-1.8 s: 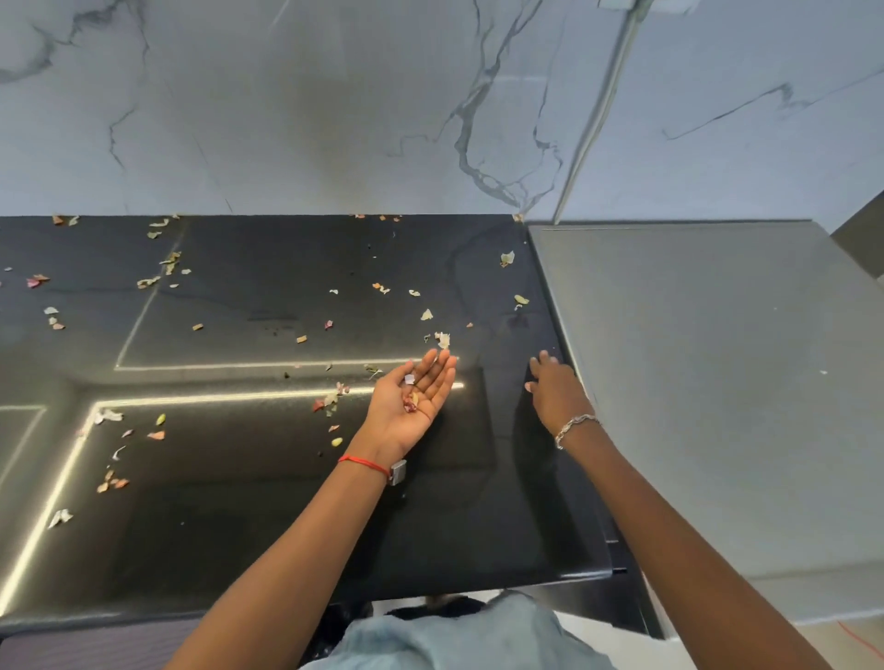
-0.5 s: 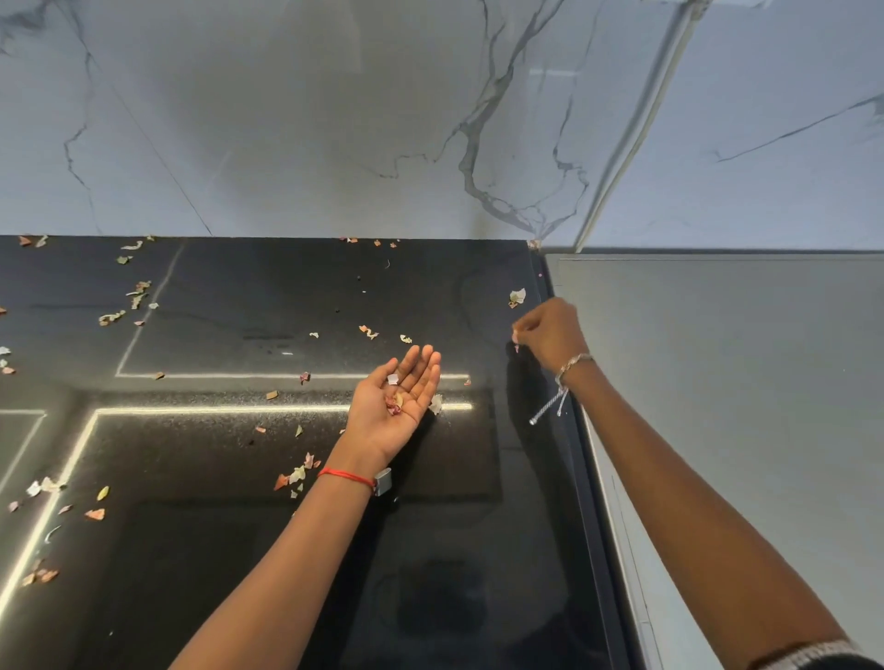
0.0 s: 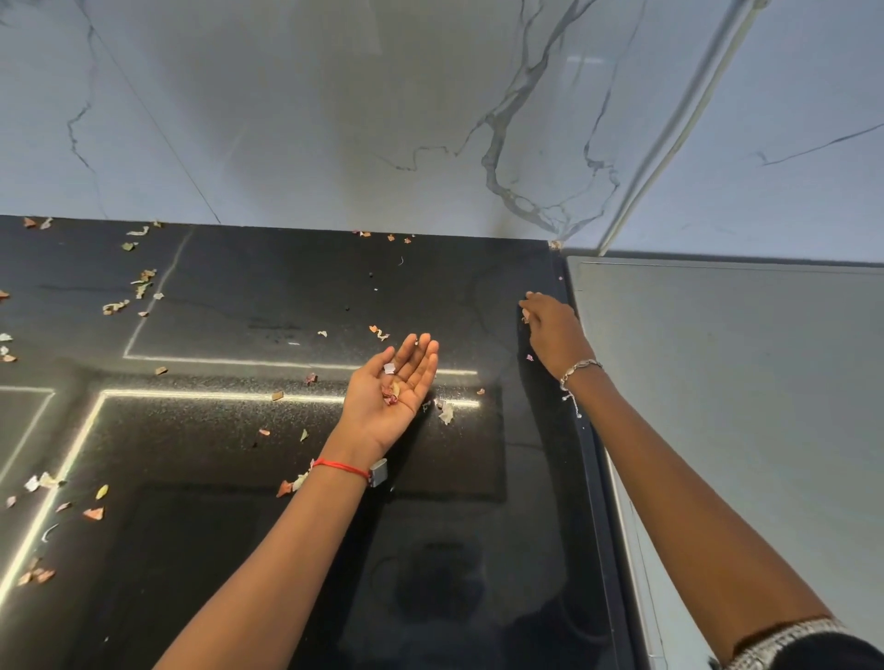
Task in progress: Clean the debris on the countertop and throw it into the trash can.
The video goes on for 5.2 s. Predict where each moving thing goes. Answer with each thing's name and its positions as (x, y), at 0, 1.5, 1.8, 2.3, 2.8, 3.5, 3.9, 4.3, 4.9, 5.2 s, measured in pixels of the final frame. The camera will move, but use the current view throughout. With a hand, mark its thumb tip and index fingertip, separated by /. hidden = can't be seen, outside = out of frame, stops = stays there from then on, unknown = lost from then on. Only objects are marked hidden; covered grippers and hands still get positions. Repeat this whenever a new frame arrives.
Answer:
handful of mixed peel scraps: (392, 387) (392, 404) (381, 402) (342, 402) (358, 404) (354, 354) (280, 308) (268, 285) (268, 291) (265, 294)
left hand: (404, 348)/(422, 339) (396, 375)/(411, 370) (382, 368)/(401, 364) (343, 368)/(360, 359) (361, 372)/(379, 362) (354, 326)/(369, 312) (278, 285)/(288, 268) (267, 263)/(275, 245) (267, 266)/(278, 251) (265, 269)/(274, 253)
right hand: (530, 313)/(522, 299) (409, 382)/(394, 381) (483, 383)/(502, 359) (408, 393)/(404, 349) (438, 413)/(424, 412) (397, 280)/(384, 268) (410, 252)/(404, 237) (384, 256)/(371, 243) (386, 246)/(371, 239) (341, 293)/(339, 266)

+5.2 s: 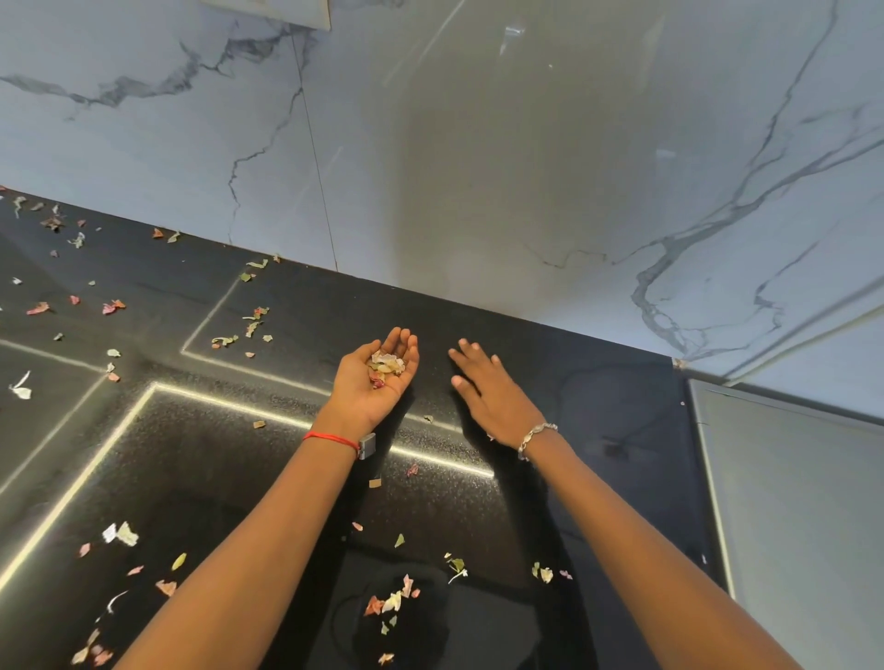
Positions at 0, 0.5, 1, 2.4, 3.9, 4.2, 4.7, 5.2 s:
handful of mixed peel scraps: (384, 367) (374, 410) (360, 472) (269, 541) (335, 597) (342, 590) (293, 601) (289, 611)
left hand: (388, 340)/(404, 329) (380, 381)/(396, 370) (369, 439)/(389, 433) (277, 498)/(291, 491) (351, 548)/(363, 560) (351, 548)/(370, 550) (301, 556)/(318, 554) (297, 564)/(313, 563)
right hand: (455, 376)/(453, 345) (491, 459)/(461, 415) (501, 497)/(484, 495) (338, 519)/(343, 457) (344, 600)/(316, 594) (486, 559)/(502, 520) (394, 553)/(454, 494) (367, 629)/(361, 561)

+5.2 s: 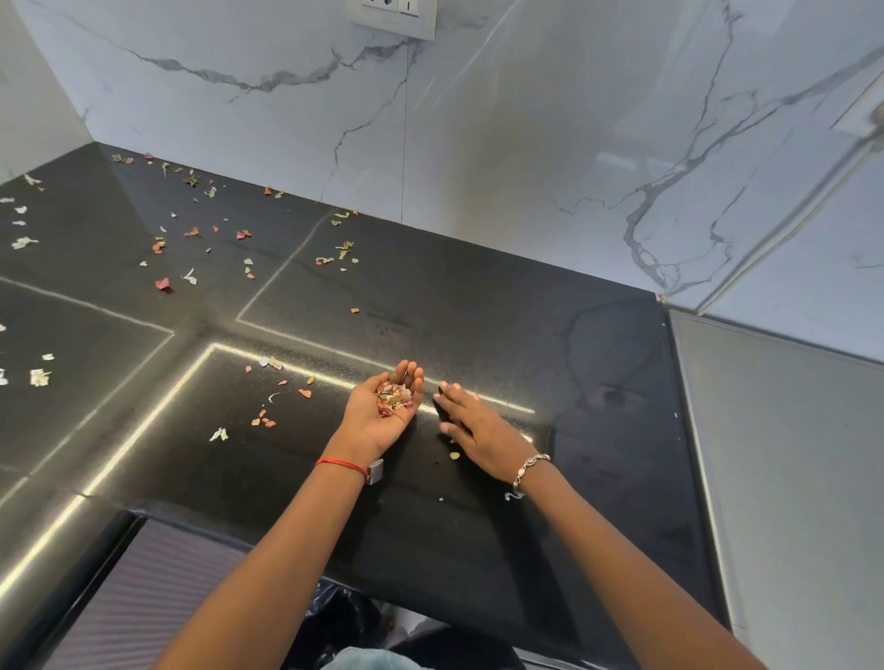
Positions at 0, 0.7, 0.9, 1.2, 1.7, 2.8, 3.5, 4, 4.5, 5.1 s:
handful of mixed peel scraps: (394, 398) (406, 412) (404, 425) (408, 420) (388, 432) (361, 538) (331, 528) (325, 513) (309, 545) outside
left hand: (396, 374)/(413, 362) (408, 388)/(425, 380) (416, 392)/(433, 384) (411, 396)/(426, 386) (391, 406)/(406, 395) (361, 501)/(380, 489) (348, 484)/(360, 487) (330, 479)/(343, 470) (317, 507)/(330, 502) (363, 633)/(383, 660)
right hand: (442, 420)/(434, 387) (436, 398)/(433, 388) (414, 410)/(397, 400) (451, 383)/(443, 375) (443, 454)/(430, 423) (452, 477)/(446, 477) (345, 510)/(322, 511) (450, 452)/(433, 436) (465, 503)/(462, 467) (423, 574)/(404, 516)

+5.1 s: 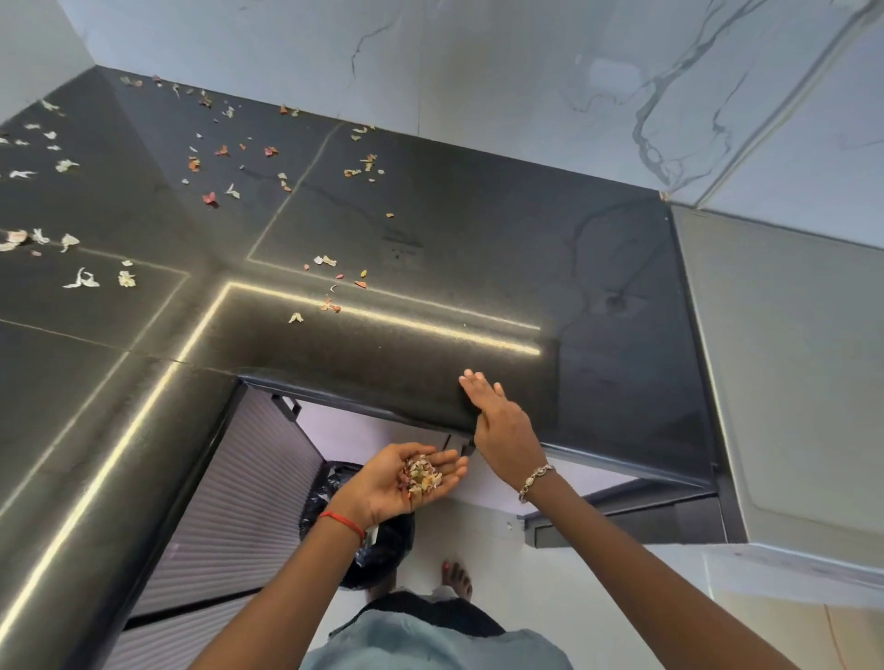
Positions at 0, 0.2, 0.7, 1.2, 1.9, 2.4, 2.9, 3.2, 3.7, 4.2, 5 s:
handful of mixed peel scraps: (420, 475) (434, 473) (431, 453) (406, 469) (350, 527) hidden hidden hidden hidden hidden hidden
small bunch of white and pink peel scraps: (333, 279) (333, 279) (333, 279) (333, 279) (333, 279) (333, 279) (333, 279) (333, 279) (333, 279) (335, 288) (340, 298)
left hand: (440, 453)/(463, 460) (451, 455)/(480, 468) (440, 420)/(471, 429) (415, 439)/(443, 444) (339, 517)/(349, 516) (333, 506)/(337, 491) (291, 453)/(302, 447) (231, 350)/(239, 339) (259, 292)/(247, 259) (250, 291)/(248, 259) (249, 288)/(248, 260)
right hand: (484, 407)/(463, 368) (496, 385)/(489, 350) (465, 409)/(456, 376) (421, 466)/(401, 439) (385, 513)/(382, 510) (360, 495)/(368, 489) (308, 438)/(314, 438) (305, 330)/(288, 333) (339, 261)/(322, 254) (354, 271)/(321, 262) (364, 281)/(354, 293)

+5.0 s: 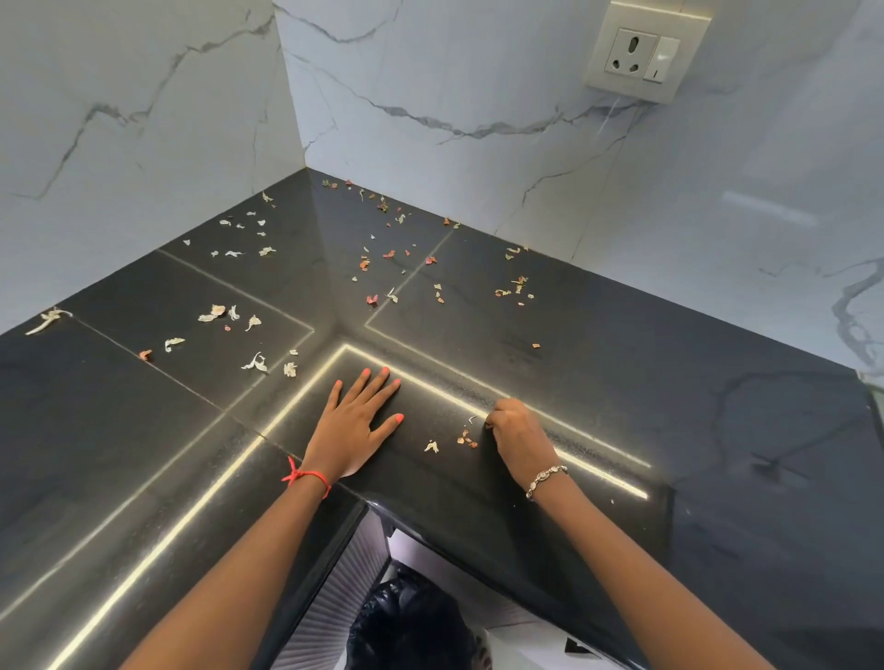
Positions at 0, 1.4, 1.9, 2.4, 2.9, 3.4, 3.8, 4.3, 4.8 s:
small bunch of white and pink peel scraps: (475, 430) (469, 437) (450, 437) (466, 441) (439, 434) (408, 427) (388, 432) (376, 437) (365, 439)
left hand: (400, 414)/(398, 373) (398, 415)/(396, 374) (398, 415)/(396, 374) (398, 415)/(396, 374) (398, 379)/(440, 378) (416, 387)/(446, 375) (399, 393)/(427, 380) (387, 396)/(415, 382) (378, 399)/(406, 385)
right hand: (504, 419)/(490, 427) (484, 434)/(469, 411) (461, 445)/(445, 422) (472, 447)/(460, 449) (414, 417)/(408, 405) (454, 391)/(440, 379) (488, 474)/(456, 445) (492, 459)/(473, 463) (433, 435)/(424, 438)

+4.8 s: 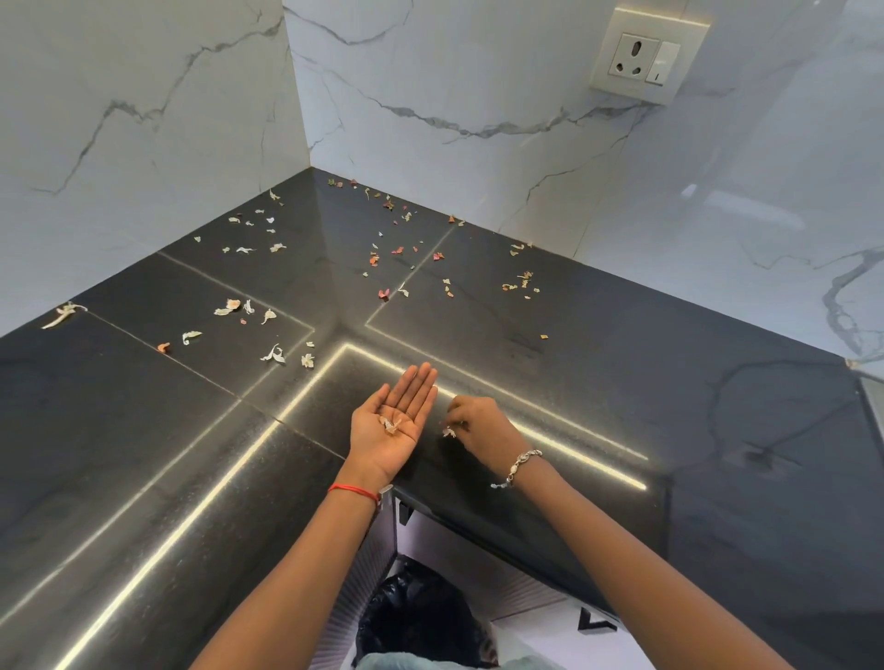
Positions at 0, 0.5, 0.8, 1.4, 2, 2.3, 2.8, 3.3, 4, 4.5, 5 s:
small bunch of white and pink peel scraps: (388, 424) (389, 427) (385, 422) (399, 423) (376, 417) (381, 415) (384, 411) (451, 354) (456, 309) (453, 293) (458, 294)
left hand: (399, 385)/(428, 371) (397, 386)/(426, 374) (396, 382)/(424, 369) (409, 390)/(435, 374) (386, 382)/(411, 369) (390, 379)/(417, 367) (394, 379)/(420, 367) (451, 329)/(481, 315) (462, 288)/(487, 274) (458, 273)/(483, 260) (461, 275)/(486, 262)
right hand: (451, 420)/(442, 424) (449, 440)/(437, 434) (452, 442)/(444, 442) (417, 389)/(400, 384) (445, 435)/(457, 431) (443, 425)/(448, 426) (472, 402)/(471, 417) (460, 341)/(460, 340) (488, 300)/(527, 296) (515, 287)/(517, 265) (520, 274)/(513, 275)

